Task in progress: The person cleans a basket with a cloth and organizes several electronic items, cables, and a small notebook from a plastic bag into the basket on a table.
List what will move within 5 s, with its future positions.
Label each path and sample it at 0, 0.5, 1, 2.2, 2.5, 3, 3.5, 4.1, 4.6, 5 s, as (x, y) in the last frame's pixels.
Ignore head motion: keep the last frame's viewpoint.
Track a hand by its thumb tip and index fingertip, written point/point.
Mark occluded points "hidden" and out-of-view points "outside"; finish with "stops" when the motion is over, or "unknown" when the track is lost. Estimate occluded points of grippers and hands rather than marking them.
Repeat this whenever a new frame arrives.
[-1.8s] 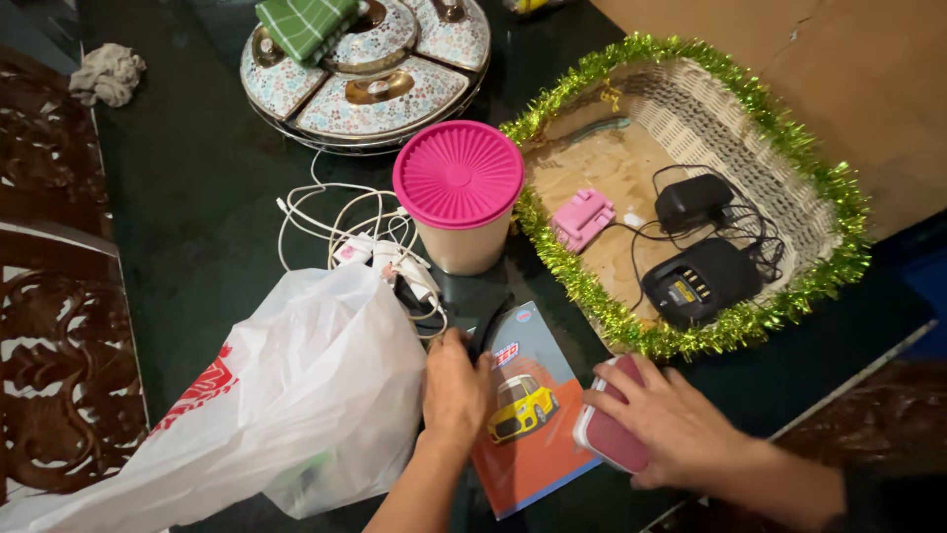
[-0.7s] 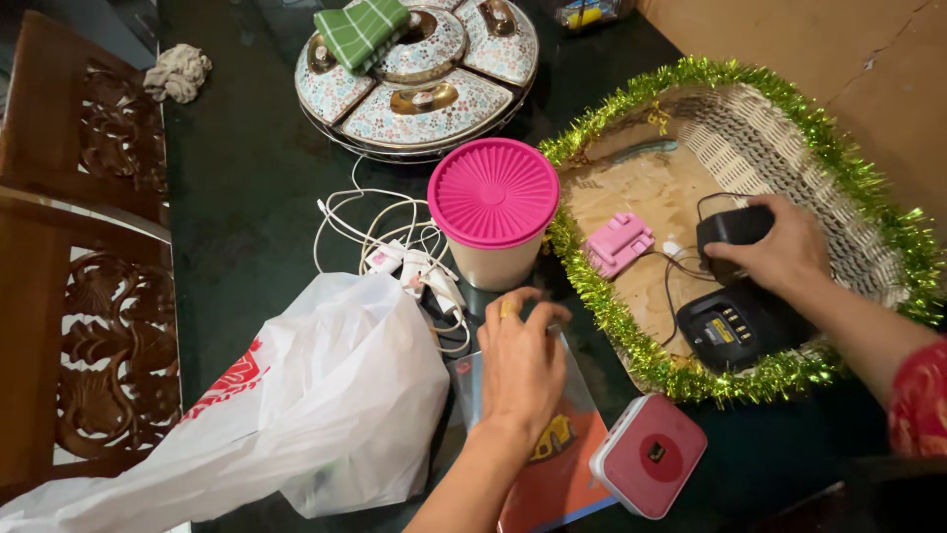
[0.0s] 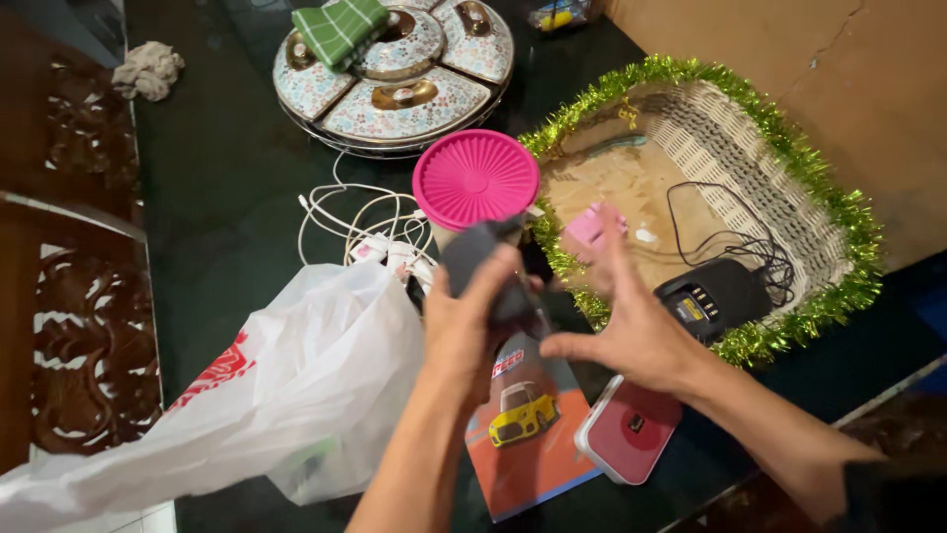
black power adapter with cord: (488, 274) (216, 216) (550, 261) (439, 235) (480, 281) (496, 260) (354, 247) (441, 267) (638, 239) (625, 224)
left hand: (512, 257)/(496, 241) (209, 181)/(242, 184) (576, 249)/(559, 218) (405, 218)/(418, 198) (502, 291)/(477, 196) (542, 302)/(472, 210) (269, 221)/(347, 213) (377, 213)/(462, 230) (617, 182)/(658, 202) (638, 179)/(652, 200)
right hand: (544, 363)/(577, 224) (756, 260)/(746, 261) (695, 148)/(673, 164) (542, 298)/(542, 299) (562, 258)/(573, 255) (543, 228)/(536, 215) (544, 359)/(547, 375) (663, 239)/(652, 264) (675, 189)/(674, 192) (781, 150)/(764, 156)

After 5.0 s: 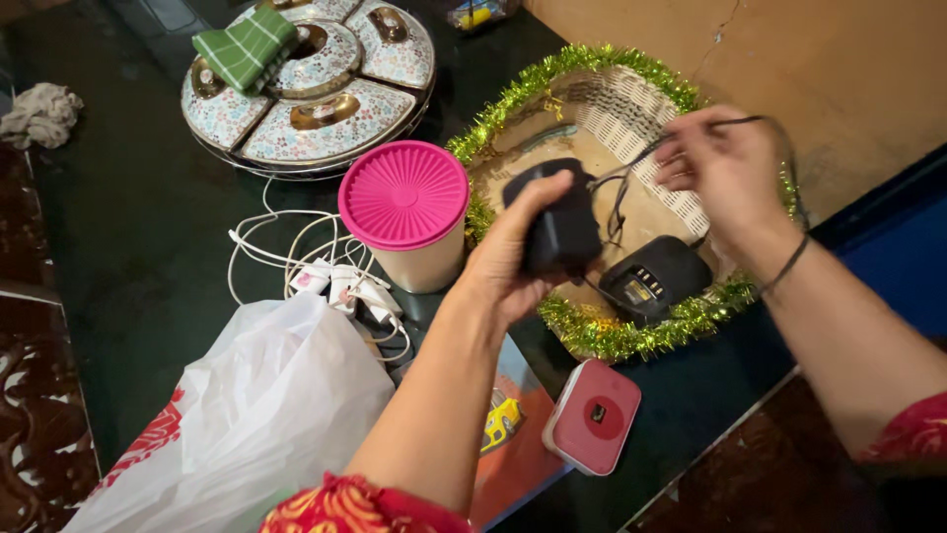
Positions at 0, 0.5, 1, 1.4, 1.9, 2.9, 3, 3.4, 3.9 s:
black power adapter with cord: (553, 219) (264, 197) (65, 226) outside (429, 189) (585, 247) (584, 248) (563, 239) (498, 216)
black charging dock: (656, 280) (656, 280) (656, 280) (656, 280) (656, 280) (656, 280) (655, 272) (631, 272) (592, 210)
left hand: (558, 175)/(578, 191) (197, 150)/(251, 130) outside/(25, 164) outside (435, 148)/(433, 146) (619, 269)/(562, 243) (617, 273)/(561, 243) (600, 264)/(551, 238) (543, 237)/(518, 220)
right hand: (689, 128)/(676, 135) (749, 164)/(748, 165) (770, 129)/(767, 116) (769, 115)/(760, 93) (726, 93)/(711, 69) (675, 247)/(684, 230) (657, 269)/(676, 222) (651, 319)/(621, 237) (610, 265)/(610, 167)

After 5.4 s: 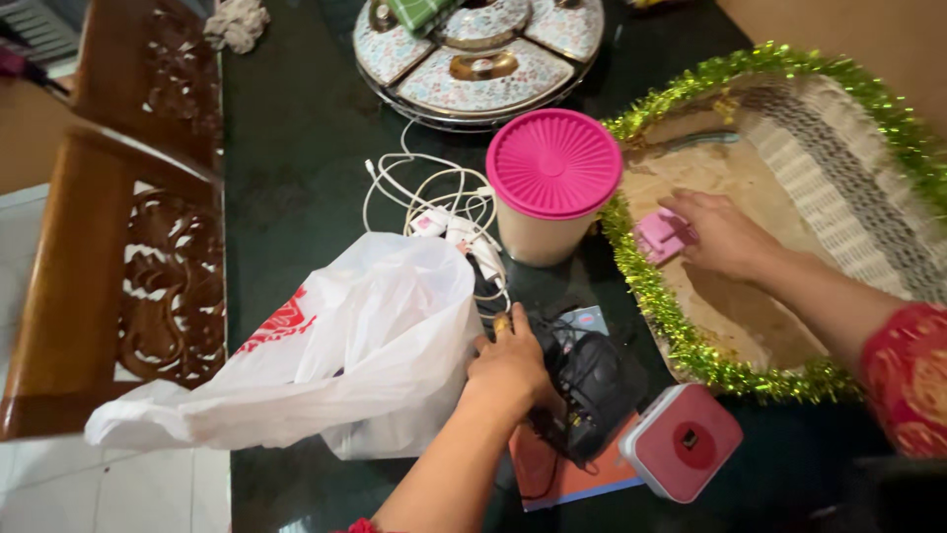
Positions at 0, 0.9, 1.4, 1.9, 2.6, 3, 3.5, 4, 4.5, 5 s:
black power adapter with cord: (539, 341) hidden hidden hidden (501, 393) stops
small pink plastic holder: (661, 235) (557, 320) (573, 284) stops
white plastic bag with red print: (363, 348) (363, 348) (363, 348) (363, 348) (363, 348) (347, 353) (284, 415) (338, 392) (309, 403) (370, 373)
thin light blue stick: (701, 139) (701, 139) (701, 139) (701, 139) (633, 208) (339, 249) (326, 341) (222, 419) hidden hidden
left hand: (559, 415)/(507, 304) (550, 283)/(541, 262) (579, 307)/(581, 280) (603, 278)/(616, 260) (367, 255)/(374, 223) (220, 443)/(200, 413) outside/(23, 436) outside/(25, 373) (19, 424)/(7, 385) outside
right hand: (683, 248)/(664, 203) (569, 356)/(538, 296) (714, 226)/(713, 204) (704, 166)/(720, 134) (638, 198)/(641, 193) (359, 255)/(356, 250) (339, 368)/(343, 327) (281, 472)/(285, 346) outside/(173, 522) (21, 499)/(45, 487)

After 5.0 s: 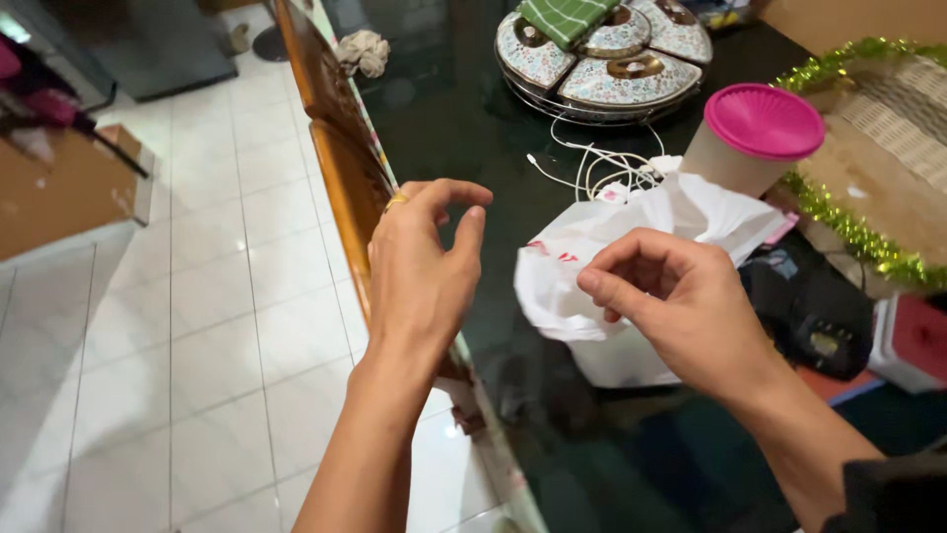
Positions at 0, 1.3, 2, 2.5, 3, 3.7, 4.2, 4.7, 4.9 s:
crumpled beige cloth: (363, 53) (381, 69) (394, 91) (475, 200) (512, 428) outside (842, 530) (905, 418) (935, 380)
left hand: (478, 211)/(480, 197) (410, 79)/(405, 69) (412, 101)/(396, 58) (495, 197)/(494, 166) (606, 415)/(601, 399) outside outside outside outside
right hand: (590, 282)/(587, 282) (408, 132)/(414, 139) (425, 106)/(427, 111) (464, 138)/(466, 144) (554, 367)/(551, 364) outside outside/(921, 490) outside outside

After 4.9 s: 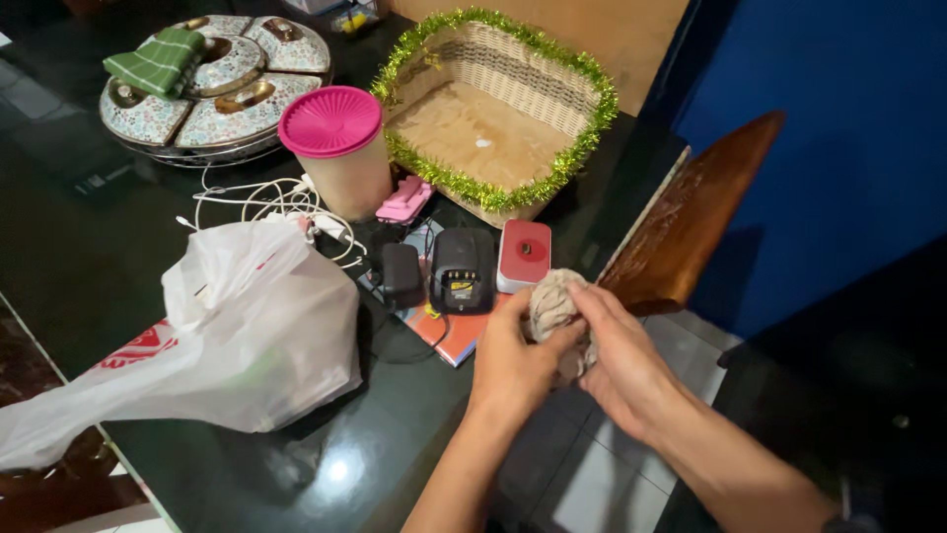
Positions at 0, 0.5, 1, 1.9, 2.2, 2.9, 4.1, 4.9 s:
crumpled beige cloth: (559, 314) (557, 186) (566, 124) (471, 70) (475, 84) (552, 161) (501, 161) (525, 161)
wicker basket with green tinsel: (493, 113) (493, 113) (511, 114) (508, 110) (510, 111) (513, 112) (523, 107) (520, 103)
small gold ornament: hidden hidden hidden (509, 159) (509, 159) (509, 159) (482, 151) hidden
left hand: (579, 324)/(559, 297) (571, 205)/(553, 172) (473, 176)/(437, 174) (446, 160)/(417, 148) (443, 155)/(416, 144) (437, 160)/(413, 143) (443, 153)/(416, 136) (443, 150)/(415, 132)
right hand: (580, 286)/(555, 285) (567, 176)/(552, 176) (575, 100)/(556, 100) (475, 75)/(463, 56) (485, 98)/(477, 80) (559, 178)/(558, 167) (492, 171)/(480, 170) (507, 139)/(511, 138)

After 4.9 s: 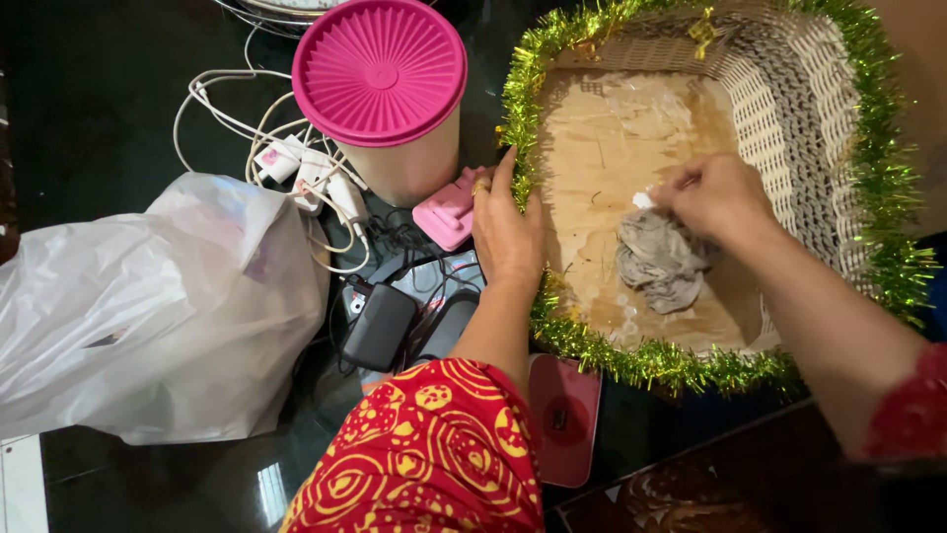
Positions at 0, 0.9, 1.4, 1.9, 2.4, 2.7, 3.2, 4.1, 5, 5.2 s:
white plastic bag with red print: (185, 314) (185, 314) (189, 314) (139, 328) (162, 323) (113, 354) stops
crumpled beige cloth: (661, 259) (661, 259) (661, 259) (661, 259) (661, 259) (632, 296) (659, 162) (596, 281) (618, 282) (618, 282)
wicker basket with green tinsel: (703, 192) (381, 306) (381, 306) (381, 306) (381, 306) (381, 306) (658, 231) (647, 230) (636, 227) (636, 247)
left hand: (535, 192)/(506, 146) (415, 261)/(425, 224) outside outside outside (358, 321)/(357, 290) (513, 312)/(482, 305) (506, 301)/(499, 254) (483, 311)/(470, 271) (463, 315)/(455, 282)
right hand: (656, 205)/(666, 205) (533, 148)/(532, 133) outside (72, 319)/(69, 278) (95, 207)/(124, 194) (605, 283)/(632, 236) (643, 149)/(659, 131) (572, 296)/(566, 267) (541, 340)/(536, 323) (552, 335)/(548, 321)

